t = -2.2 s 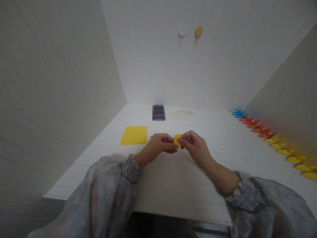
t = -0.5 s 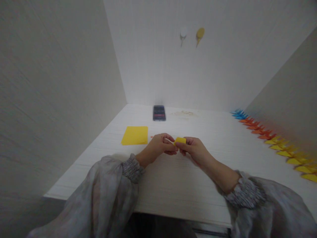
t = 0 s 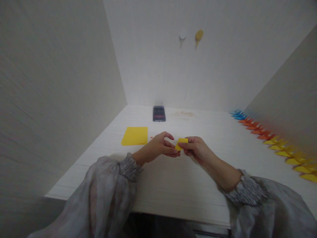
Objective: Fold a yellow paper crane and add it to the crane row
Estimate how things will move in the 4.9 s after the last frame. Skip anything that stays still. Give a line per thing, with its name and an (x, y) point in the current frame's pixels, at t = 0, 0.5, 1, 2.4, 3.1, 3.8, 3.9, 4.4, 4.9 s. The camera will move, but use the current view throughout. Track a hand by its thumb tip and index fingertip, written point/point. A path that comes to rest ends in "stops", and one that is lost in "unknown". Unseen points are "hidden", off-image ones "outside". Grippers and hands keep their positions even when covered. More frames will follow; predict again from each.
folded yellow origami paper: (182, 143) (184, 141) (178, 138) (176, 142) (178, 138) (182, 137) (182, 136) (179, 138) (178, 140)
left hand: (179, 151)/(173, 140) (177, 148)/(172, 139) (178, 143)/(167, 134) (176, 140)/(175, 136) (175, 134)/(175, 133) (177, 137)/(176, 137) (176, 137)/(177, 138) (176, 139)/(174, 136) (175, 140)/(173, 138)
right hand: (178, 144)/(182, 148) (181, 141)/(185, 145) (176, 142)/(178, 146) (177, 142)/(179, 142) (180, 142)/(180, 136) (184, 140)/(183, 140) (183, 140)/(183, 141) (182, 140)/(183, 141) (179, 140)/(180, 142)

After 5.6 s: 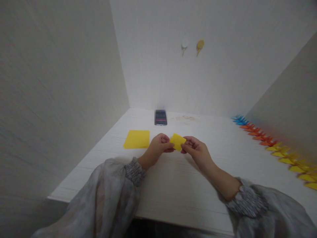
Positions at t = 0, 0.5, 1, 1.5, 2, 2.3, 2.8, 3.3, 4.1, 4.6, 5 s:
folded yellow origami paper: (177, 141) (176, 147) (176, 147) (174, 159) (174, 161) (175, 164) stops
left hand: (176, 145)/(170, 140) (178, 148)/(172, 140) (177, 145)/(174, 141) (171, 154)/(171, 153) (169, 155)/(172, 154) (170, 157)/(175, 159) (171, 161)/(174, 162) (172, 161)/(173, 161) (173, 156)/(172, 159) (172, 156)/(171, 158) (172, 159)/(173, 160)
right hand: (181, 145)/(180, 140) (181, 146)/(178, 139) (180, 146)/(179, 142) (177, 154)/(177, 155) (180, 156)/(177, 156) (181, 159)/(177, 161) (180, 163)/(175, 164) (180, 159)/(177, 162) (181, 160)/(176, 162) (180, 161)/(177, 161) (179, 163)/(177, 162)

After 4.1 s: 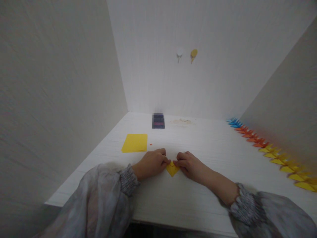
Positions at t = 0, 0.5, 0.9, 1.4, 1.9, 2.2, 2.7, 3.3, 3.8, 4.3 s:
folded yellow origami paper: (172, 169) (172, 168) (172, 169) (173, 161) (173, 152) (174, 154) (172, 160) (175, 161) (178, 161) (175, 166)
left hand: (170, 162)/(169, 164) (169, 161)/(168, 164) (169, 165)/(170, 166) (176, 162)/(173, 157) (177, 153)/(174, 145) (177, 153)/(176, 146) (178, 157)/(173, 156) (178, 163)/(175, 159) (176, 160)/(180, 154) (177, 160)/(180, 160)
right hand: (178, 165)/(174, 167) (177, 166)/(174, 166) (176, 168)/(174, 167) (176, 153)/(177, 158) (179, 152)/(176, 149) (178, 157)/(179, 153) (177, 164)/(178, 161) (180, 163)/(179, 161) (186, 163)/(183, 161) (181, 171)/(180, 169)

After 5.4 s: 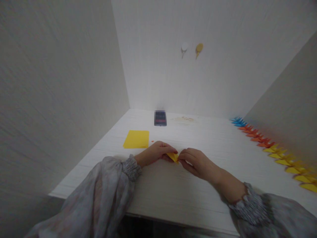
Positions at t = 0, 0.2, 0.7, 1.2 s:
left hand: (177, 150)/(179, 153) (178, 151)/(178, 153) (175, 156)/(177, 149) (174, 161)/(181, 154)
right hand: (182, 162)/(178, 162) (183, 158)/(181, 159) (182, 156)/(179, 152) (178, 155)/(175, 151)

